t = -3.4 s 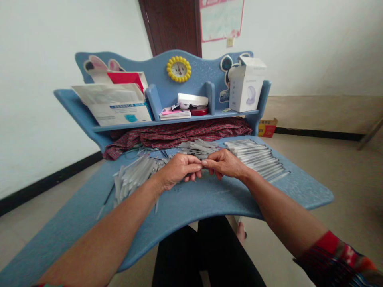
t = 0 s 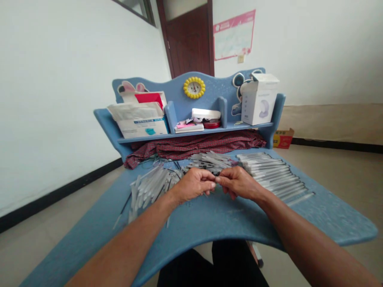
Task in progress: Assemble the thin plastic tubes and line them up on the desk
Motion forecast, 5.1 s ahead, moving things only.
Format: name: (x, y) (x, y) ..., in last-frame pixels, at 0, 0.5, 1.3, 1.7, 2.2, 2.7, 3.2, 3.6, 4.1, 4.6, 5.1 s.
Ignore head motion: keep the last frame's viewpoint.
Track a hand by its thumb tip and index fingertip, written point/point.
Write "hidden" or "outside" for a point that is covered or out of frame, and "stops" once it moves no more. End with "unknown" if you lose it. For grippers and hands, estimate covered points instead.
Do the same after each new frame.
translucent pen tube with black end: (217, 180) (218, 175) (219, 173) (219, 173) (218, 174) (220, 173) (223, 165) (225, 164) (226, 171) (222, 179) (226, 172)
left hand: (217, 187)/(218, 187) (208, 183)/(208, 185) (190, 193)/(192, 193) (189, 194)/(193, 195) (187, 195)/(190, 197) (192, 187)/(194, 193) (201, 171)/(201, 174) (204, 173)/(204, 175) (213, 195)/(218, 192) (217, 202)/(215, 202) (215, 196)/(215, 194)
right hand: (213, 181)/(224, 190) (217, 171)/(225, 184) (224, 164)/(225, 167) (223, 165)/(225, 170) (222, 166)/(225, 172) (224, 164)/(227, 171) (227, 162)/(230, 163) (229, 161)/(232, 160) (225, 166)/(226, 168) (218, 177)/(221, 181) (225, 166)/(226, 171)

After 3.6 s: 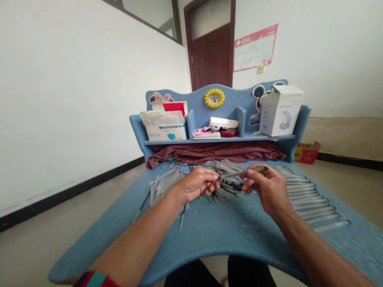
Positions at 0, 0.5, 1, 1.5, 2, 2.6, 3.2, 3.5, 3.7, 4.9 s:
translucent pen tube with black end: (243, 172) (244, 180) (239, 188) (244, 181) (243, 183) (243, 182) (237, 186) (236, 189) stops
left hand: (220, 179)/(220, 181) (228, 203)/(233, 201) (232, 211)/(229, 211) (229, 204)/(230, 202) (223, 203)/(222, 203) (196, 191)/(200, 193) (191, 181)/(195, 183) (191, 178)/(194, 181) (189, 179)/(195, 180) (190, 183)/(192, 186)
right hand: (248, 170)/(250, 169) (243, 175)/(243, 177) (235, 185)/(238, 189) (242, 175)/(244, 180) (241, 174)/(243, 181) (240, 176)/(241, 181) (235, 182)/(238, 187) (233, 185)/(237, 193) stops

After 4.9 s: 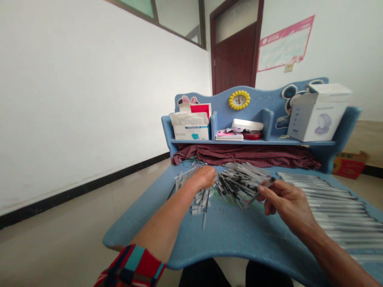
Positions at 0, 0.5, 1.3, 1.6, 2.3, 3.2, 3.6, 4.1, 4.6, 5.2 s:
translucent pen tube with black end: (260, 192) (259, 192) (267, 179) (272, 178) (269, 191) (264, 190) (265, 181) (274, 187) (329, 197) hidden
left hand: (212, 180)/(213, 183) (212, 179)/(214, 181) (234, 168)/(234, 168) (239, 171)/(239, 173) (253, 210)/(251, 218) (254, 210)/(250, 214) (257, 201)/(253, 207) (258, 201)/(252, 206) (255, 192)/(253, 192) (238, 174)/(234, 175)
right hand: (257, 186)/(260, 193) (258, 186)/(261, 195) (268, 182)/(269, 177) (273, 179)/(274, 174) (268, 187)/(270, 192) (261, 187)/(266, 192) (267, 173)/(267, 176) (278, 198)/(269, 196) (350, 204)/(341, 203) (287, 197)/(286, 201)

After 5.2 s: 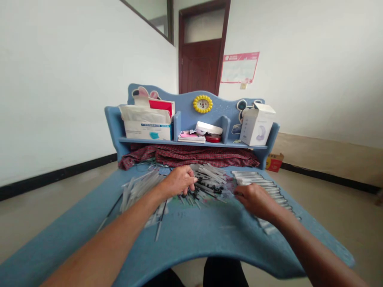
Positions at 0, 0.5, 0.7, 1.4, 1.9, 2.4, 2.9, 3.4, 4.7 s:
translucent plastic pen tube: hidden hidden hidden (213, 186) (218, 170) (227, 169) (227, 173) (227, 174) (249, 158)
thin dark pen refill: hidden hidden hidden hidden hidden (194, 172) (197, 163) (203, 166) hidden
left hand: (198, 179)/(194, 180) (192, 185)/(192, 186) (187, 188)/(191, 191) (192, 202)/(197, 207) (197, 204)/(199, 211) (191, 162)/(190, 163) (184, 155)/(181, 157) (188, 158)/(184, 159) (204, 166)/(201, 170)
right hand: (238, 196)/(237, 200) (209, 188)/(208, 187) (208, 189)/(207, 187) (216, 194)/(217, 196) (216, 183)/(219, 185) (220, 175)/(221, 176) (221, 173)/(223, 172) (221, 172)/(223, 170) (248, 158)/(250, 161)

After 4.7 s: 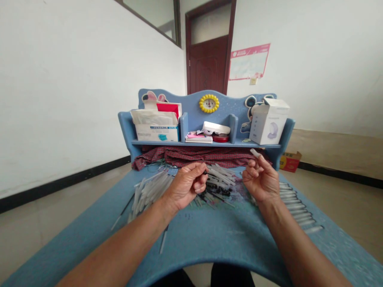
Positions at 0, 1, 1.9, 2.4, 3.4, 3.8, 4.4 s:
translucent plastic pen tube: (259, 158) (226, 174) (232, 175) (233, 175) (235, 174) stops
left hand: (209, 168)/(207, 172) (213, 169)/(209, 174) (215, 177)/(211, 175) (215, 181)/(212, 178) stops
right hand: (258, 158)/(259, 162) (221, 176)/(221, 175) (223, 173)/(225, 182) (224, 173)/(226, 182) stops

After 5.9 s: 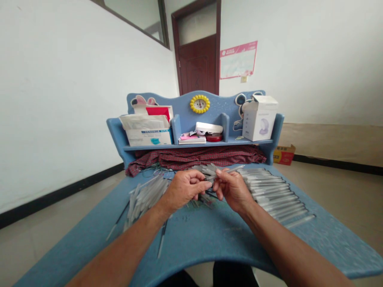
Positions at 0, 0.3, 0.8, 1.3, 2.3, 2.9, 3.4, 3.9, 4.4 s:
translucent plastic pen tube: (228, 173) (228, 173) (228, 173) (226, 175) (226, 176) (219, 179) (212, 182) (207, 185) (206, 185)
left hand: (211, 184)/(207, 186) (210, 184)/(207, 187) (209, 183)/(207, 187) (209, 184)/(206, 192) (183, 200)/(190, 202) (186, 202)/(191, 204) (177, 196)/(184, 197) unknown
right hand: (217, 170)/(219, 181) (216, 171)/(219, 182) (216, 172)/(219, 182) (216, 174)/(217, 183) (213, 182)/(216, 183) (208, 189)/(209, 184) (204, 197)/(203, 191) (203, 204)/(201, 199) (203, 204)/(201, 198)

